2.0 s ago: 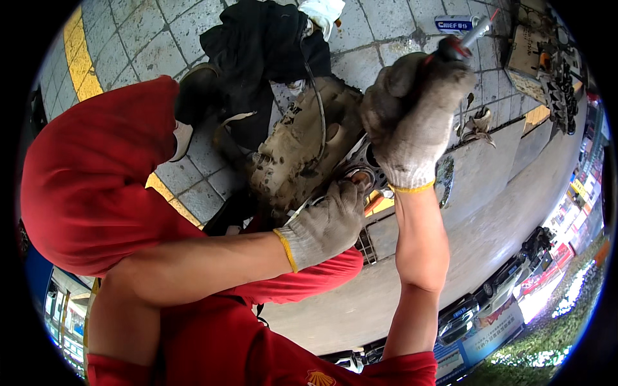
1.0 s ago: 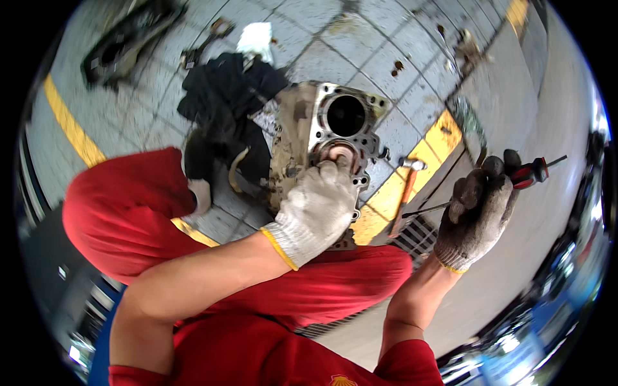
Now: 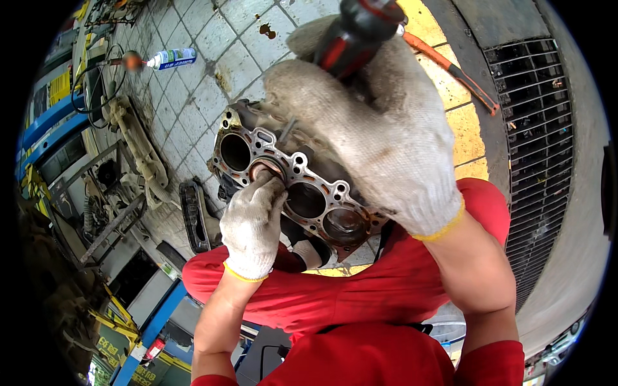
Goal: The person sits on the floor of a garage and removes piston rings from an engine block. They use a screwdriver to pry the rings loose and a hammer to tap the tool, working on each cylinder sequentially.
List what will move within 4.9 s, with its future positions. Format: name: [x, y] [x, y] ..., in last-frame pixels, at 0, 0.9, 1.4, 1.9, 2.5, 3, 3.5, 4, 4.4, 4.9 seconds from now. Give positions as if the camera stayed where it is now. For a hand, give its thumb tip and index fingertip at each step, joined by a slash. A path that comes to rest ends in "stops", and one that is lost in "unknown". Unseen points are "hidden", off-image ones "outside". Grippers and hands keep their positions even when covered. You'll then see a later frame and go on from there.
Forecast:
red and black screwdriver: [343, 48] [286, 268] [212, 165] [204, 192] [188, 180] [213, 173] [203, 189] [192, 174] [172, 192] [198, 205]
left hand: [282, 199]/[279, 185] [259, 197]/[262, 179] [256, 176]/[263, 157] [172, 216]/[147, 206] [155, 198]/[155, 177] [159, 202]/[160, 181] [169, 220]/[161, 189] [201, 220]/[185, 188] [204, 224]/[190, 194] [187, 230]/[184, 202]
right hand: [284, 106]/[297, 63] [258, 249]/[254, 211] [252, 189]/[267, 173] [254, 187]/[262, 174] [295, 189]/[283, 145] [306, 188]/[281, 146] [302, 185]/[289, 139] [296, 185]/[281, 139] [287, 191]/[275, 143] [288, 191]/[281, 140]

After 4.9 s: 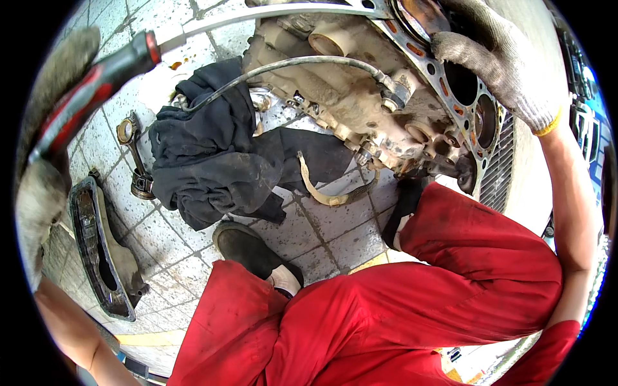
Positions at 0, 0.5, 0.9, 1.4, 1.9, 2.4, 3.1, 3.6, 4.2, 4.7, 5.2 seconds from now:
red and black screwdriver: [140, 54] [150, 76] [145, 56] [152, 71] [157, 82] [182, 56] [194, 58] [265, 141] [205, 193] [543, 215] hidden
left hand: [56, 194]/[95, 40] [87, 181]/[69, 104] [88, 158]/[81, 81] [81, 128]/[92, 49] [80, 145]/[102, 51] [98, 130]/[120, 39] [88, 159]/[80, 98] [203, 174]/[208, 117] [137, 275]/[122, 187] [574, 284]/[541, 265] unknown
right hand: [432, 54]/outside [425, 54]/outside [419, 68]/outside [440, 67]/outside [438, 63]/outside [429, 53]/outside [428, 47]/outside [439, 56]/outside [450, 35]/outside unknown

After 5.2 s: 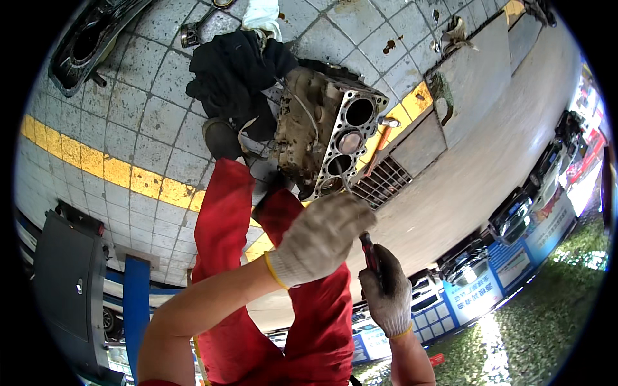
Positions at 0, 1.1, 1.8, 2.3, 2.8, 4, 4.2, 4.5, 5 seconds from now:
red and black screwdriver: [368, 247] [430, 114] [432, 143] [410, 92] [402, 85] [356, 140] [385, 125] [393, 111] [406, 80]
orange-handled ball-peen hammer: [382, 140] hidden hidden hidden hidden [389, 126] [401, 123] [444, 102] [527, 64]
left hand: [352, 235]/[370, 213] [438, 112]/[415, 104] [425, 116]/[406, 146] [399, 82]/[395, 99] [396, 83]/[389, 93] [371, 108]/[365, 123] [392, 112]/[381, 115] [395, 99]/[386, 115] [396, 78]/[393, 91]
right hand: [363, 274]/[376, 251] [446, 113]/[445, 103] [462, 134]/[452, 111] unknown

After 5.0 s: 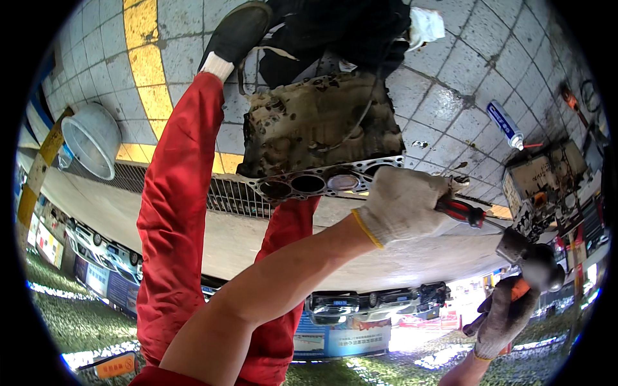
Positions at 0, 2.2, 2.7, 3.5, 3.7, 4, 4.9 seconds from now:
red and black screwdriver: [449, 207] [458, 159] [456, 168] [454, 170] [452, 164] [455, 182] [449, 215]
orange-handled ball-peen hammer: [519, 288] [573, 228] [581, 214] [564, 235] [555, 230] [507, 327] [538, 258]
left hand: [445, 197]/[431, 199] [451, 164]/[440, 164] [453, 172]/[440, 168] [446, 175]/[430, 175] [452, 171]/[433, 168] [455, 188]/[438, 182] [448, 200]/[428, 206]
right hand: [502, 284]/[522, 267] [556, 227]/[578, 203] [563, 217]/[585, 190] [543, 231]/[562, 210] [538, 229]/[559, 207] [498, 320]/[517, 301] [525, 250]/[525, 237]

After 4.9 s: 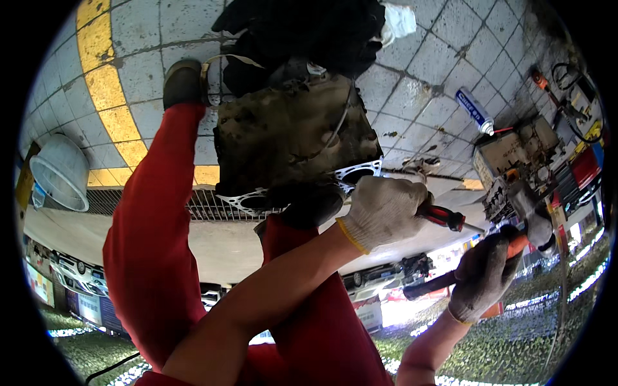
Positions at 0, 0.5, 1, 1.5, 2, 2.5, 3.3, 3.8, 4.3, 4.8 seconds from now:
red and black screwdriver: [430, 213] [440, 188] [445, 189] [444, 188] [448, 188] [446, 184] [438, 174] [436, 177] [427, 174] [423, 166]
orange-handled ball-peen hammer: [515, 246] [524, 226] [535, 221] [514, 212] [535, 201] [535, 203] [573, 197] [563, 198] [572, 194] [574, 183]
left hand: [428, 200]/[409, 206] [441, 186]/[422, 189] [442, 193]/[423, 188] [441, 192]/[425, 187] [439, 192]/[425, 187] [439, 190]/[425, 185] [434, 179]/[421, 173] [433, 178]/[419, 175] [426, 169]/[410, 175] [425, 169]/[407, 165]
right hand: [502, 241]/[502, 227] [527, 226]/[514, 216] [539, 217]/[523, 228] [517, 210]/[506, 219] [536, 200]/[522, 214] [539, 201]/[525, 218] [570, 205]/[562, 185] [567, 212]/[569, 173] [574, 209]/[563, 182] [570, 196]/[570, 161]

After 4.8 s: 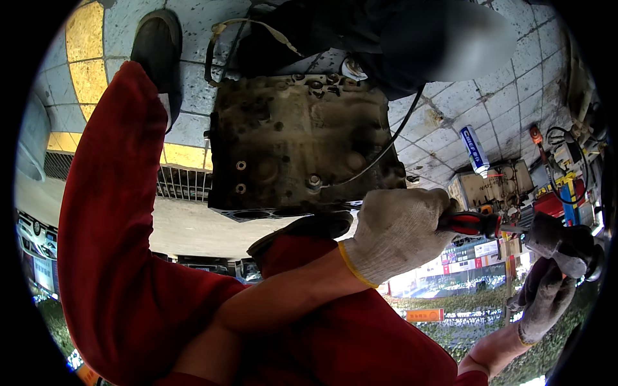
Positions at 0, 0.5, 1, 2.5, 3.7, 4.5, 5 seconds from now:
red and black screwdriver: [451, 222] [453, 211] [452, 212] [463, 230] [329, 326] [262, 256] [264, 233]
orange-handled ball-peen hammer: [557, 264] [584, 253] [589, 246] [594, 257] [381, 346] [270, 267] [255, 255]
left hand: [453, 225]/[436, 216] [454, 210]/[436, 205] [450, 208]/[435, 205] [459, 236]/[449, 231] [320, 327]/[317, 319] [257, 266]/[265, 260] [262, 253]/[265, 249]
right hand: [553, 277]/[558, 243] [571, 268]/[575, 232] unknown

